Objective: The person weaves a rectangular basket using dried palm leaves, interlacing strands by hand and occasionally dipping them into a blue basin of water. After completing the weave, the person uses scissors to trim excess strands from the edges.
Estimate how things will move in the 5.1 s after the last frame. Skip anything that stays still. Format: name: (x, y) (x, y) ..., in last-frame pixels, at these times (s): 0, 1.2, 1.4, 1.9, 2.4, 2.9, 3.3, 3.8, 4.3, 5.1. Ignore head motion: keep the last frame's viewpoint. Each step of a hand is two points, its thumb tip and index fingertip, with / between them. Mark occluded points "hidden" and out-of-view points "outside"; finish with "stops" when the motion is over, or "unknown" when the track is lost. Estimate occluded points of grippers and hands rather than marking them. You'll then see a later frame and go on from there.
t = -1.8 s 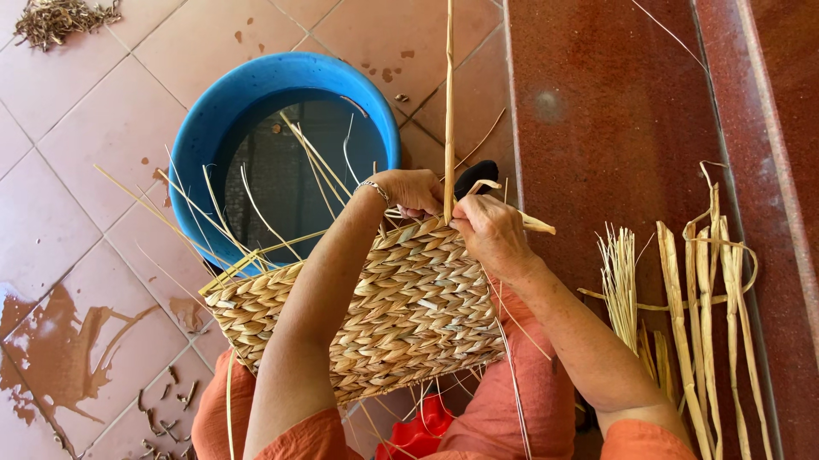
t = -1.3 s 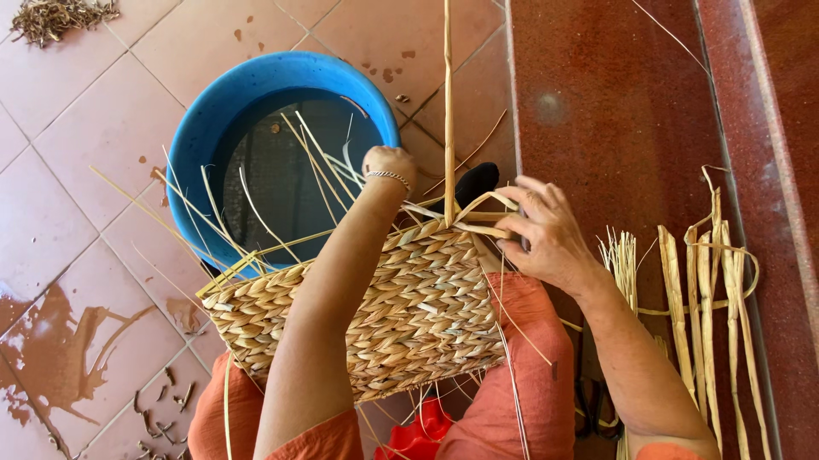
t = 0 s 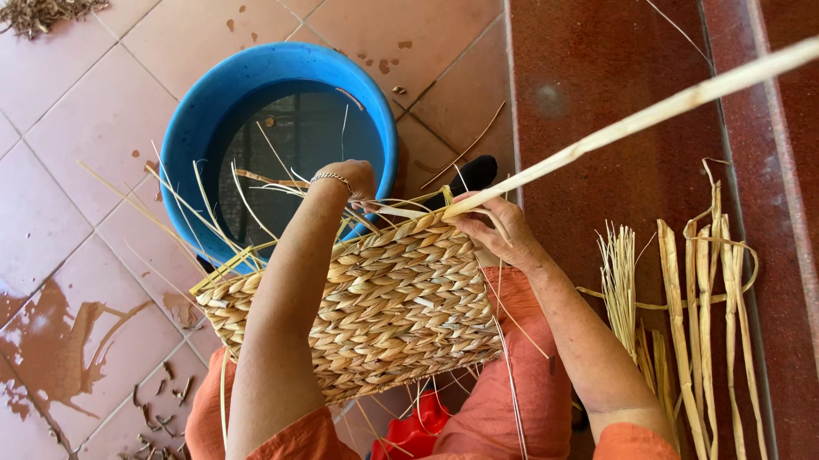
long dried palm leaf strand: (640, 121) (622, 156) (538, 151) (509, 167) (483, 182) (422, 198) (424, 182) (454, 140) (457, 91) (399, 104)
left hand: (373, 213)/(366, 209) (426, 218)/(420, 215) (438, 188)/(439, 189) (439, 214)/(474, 199) (428, 217)/(447, 214) (397, 197)/(385, 187) (387, 162)/(392, 156) (432, 145)/(432, 119) (455, 189)/(458, 184) (408, 101)/(418, 104)
right hand: (457, 224)/(455, 204) (488, 201)/(482, 202) (478, 204)/(477, 204) (475, 206)/(463, 212) (485, 204)/(457, 216) (476, 218)/(482, 208) (424, 247)/(428, 210) (464, 195)/(466, 185) (467, 189)/(469, 185) (445, 207)/(452, 183)

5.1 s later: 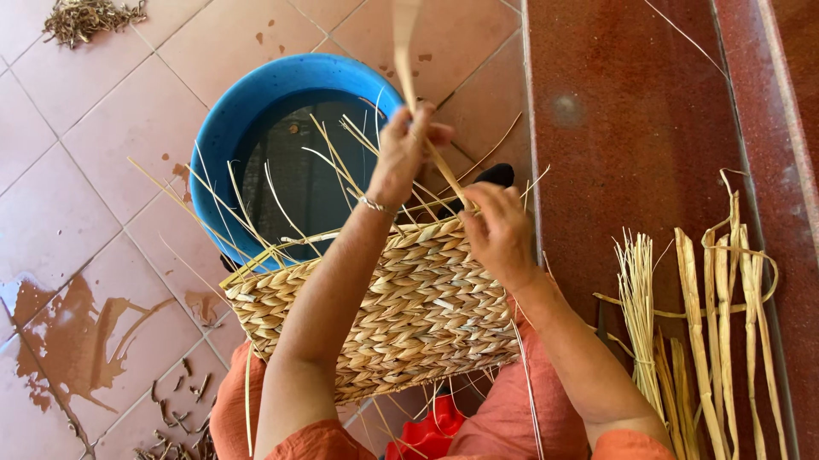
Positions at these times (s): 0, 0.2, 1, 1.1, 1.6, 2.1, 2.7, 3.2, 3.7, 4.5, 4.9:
long dried palm leaf strand: (415, 112) (376, 105) (495, 185) (496, 183) (479, 189) (481, 188) (522, 101) (516, 100) (519, 98) (557, 204) (565, 198)
left hand: (424, 110)/(432, 113) (345, 53)/(360, 43) (445, 222)/(452, 217) (441, 223)/(449, 217) (431, 217)/(428, 220) (449, 237)/(442, 211) (459, 131)/(457, 128) (457, 204)/(454, 181) (462, 215)/(455, 222) (454, 220)/(449, 219) (453, 220)/(452, 216)
right hand: (457, 212)/(465, 189) (441, 242)/(443, 207) (455, 249)/(443, 233) (455, 249)/(442, 235) (458, 240)/(451, 226) (458, 243)/(452, 233) (456, 240)/(452, 235) (473, 188)/(464, 188) (518, 129)/(506, 149) (583, 166)/(570, 158) (494, 249)/(475, 225)

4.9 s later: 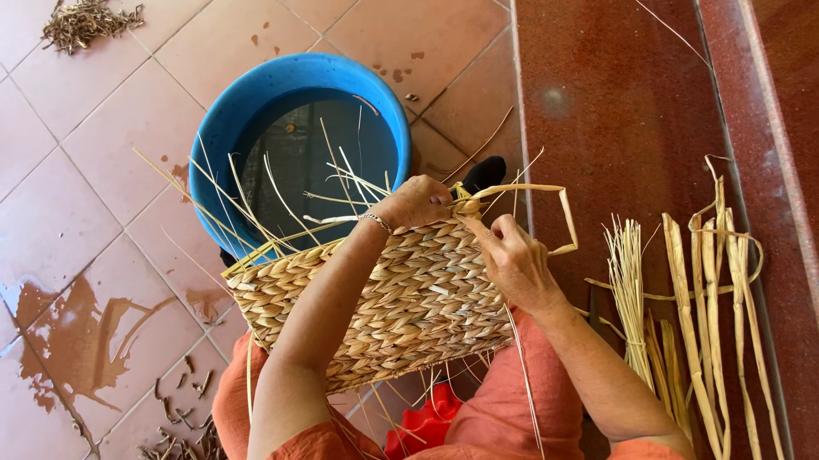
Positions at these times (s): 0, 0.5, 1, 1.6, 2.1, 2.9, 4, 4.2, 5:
woven rectangular basket: (377, 300) (376, 302) (374, 301) (374, 301) (374, 302) (370, 306) (381, 302) (387, 306) (357, 261)
long dried palm leaf strand: (558, 190) (557, 200) (557, 183) (557, 186) (547, 203) hidden hidden hidden hidden
left hand: (448, 215)/(447, 211) (453, 222)/(449, 215) (442, 216)/(445, 214) (442, 210)/(451, 211) (422, 197)/(423, 190) (426, 214)/(437, 217) (361, 160)/(373, 151) (311, 236)/(316, 230) (245, 288)/(248, 296)
right hand: (489, 242)/(469, 219) (467, 245)/(460, 221) (474, 238)/(455, 213) (458, 221)/(464, 221) (479, 235)/(466, 214) (452, 230)/(463, 224) (443, 221)/(447, 195) (434, 198)/(436, 200) (641, 328)/(637, 328)

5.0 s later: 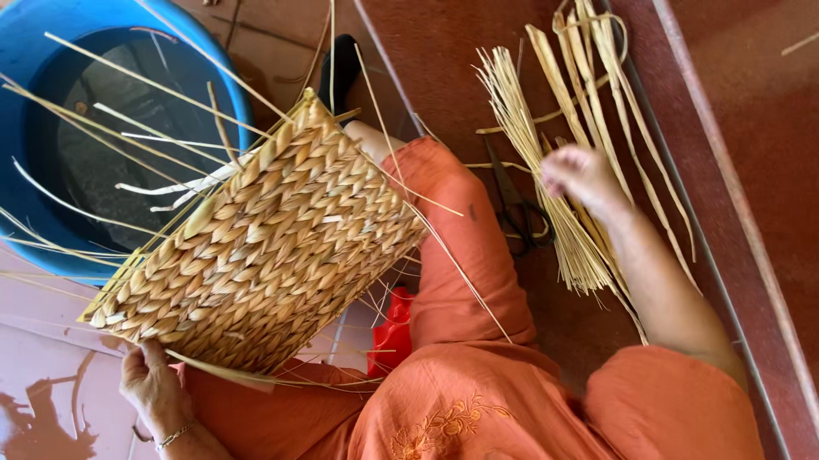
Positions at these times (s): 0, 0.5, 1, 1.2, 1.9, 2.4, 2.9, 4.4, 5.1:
woven rectangular basket: (262, 243) (278, 237) (276, 219) (267, 233) (239, 238) (236, 240) (235, 240) (235, 240) (253, 250)
black-handled scissors: (511, 204) (513, 209) (529, 170) (492, 213) (435, 216) (392, 220) (400, 222) (369, 210) (361, 198)
left hand: (147, 338)/(158, 343) (143, 327)/(158, 337) (120, 311)/(136, 316) (95, 347)/(74, 352) (331, 220)/(327, 220) (315, 223)/(313, 225) (273, 203)/(276, 208) (221, 214)/(223, 209) (142, 399)/(138, 397)
right hand: (547, 167)/(545, 169) (520, 232)/(528, 209) (545, 201)/(531, 176) (501, 241)/(495, 189) (457, 246)/(438, 198) (414, 238)/(390, 202) (422, 234)/(405, 203) (388, 231)/(368, 189) (372, 223)/(365, 186)

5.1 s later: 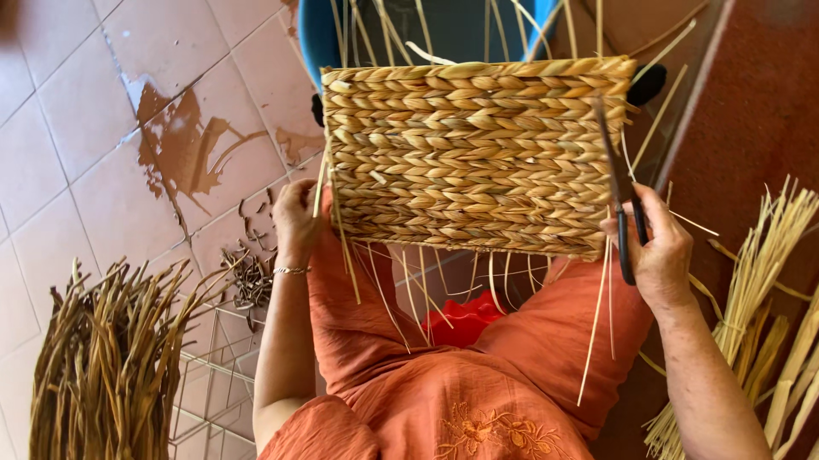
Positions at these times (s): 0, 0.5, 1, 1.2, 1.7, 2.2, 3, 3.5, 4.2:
woven rectangular basket: (473, 156) (484, 154) (471, 147) (464, 148) (473, 139) (465, 136) (466, 145) (470, 145) (474, 150)
black-handled scissors: (622, 192) (643, 182) (665, 190) (681, 248) (577, 287) (565, 288) (673, 280) (643, 256) (688, 288)
left hand: (316, 187)/(314, 183) (332, 175)/(344, 173) (321, 172)/(322, 167) (330, 204)/(330, 201) (480, 237)/(483, 226) (472, 221)/(472, 222) (602, 195)/(596, 188) (586, 194)/(583, 195) (558, 227)/(556, 223)
right hand: (602, 218)/(628, 186) (627, 205)/(643, 181) (645, 220)/(666, 186) (656, 267)/(683, 226) (577, 330)/(592, 274) (576, 320)/(578, 275) (657, 319)/(693, 272) (650, 293)/(665, 244) (669, 323)/(712, 278)

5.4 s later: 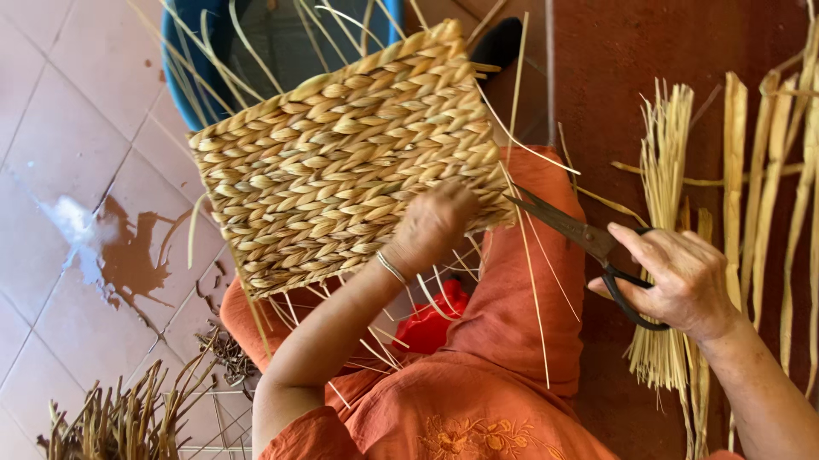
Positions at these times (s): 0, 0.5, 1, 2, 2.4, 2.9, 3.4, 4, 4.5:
woven rectangular basket: (354, 161) (354, 161) (369, 166) (375, 153) (339, 154) (367, 152) (355, 158) (344, 159) (346, 152)
black-handled scissors: (598, 243) (555, 230) (456, 212) (363, 210) (410, 197) (391, 256) (387, 258) (395, 260) (408, 253)
left hand: (469, 206)/(467, 204) (433, 218)/(435, 208) (277, 215)/(274, 205) (280, 189)/(279, 192) (237, 232)/(245, 228) (304, 263)/(301, 257) (301, 268)/(296, 262) (292, 265)/(295, 249) (282, 272)/(281, 271)
right hand: (593, 283)/(617, 227) (551, 270)/(565, 210) (480, 243)/(458, 192) (390, 227)/(365, 191) (429, 237)/(410, 175) (416, 288)/(388, 238) (425, 277)/(382, 244) (423, 275)/(391, 243) (427, 284)/(406, 236)

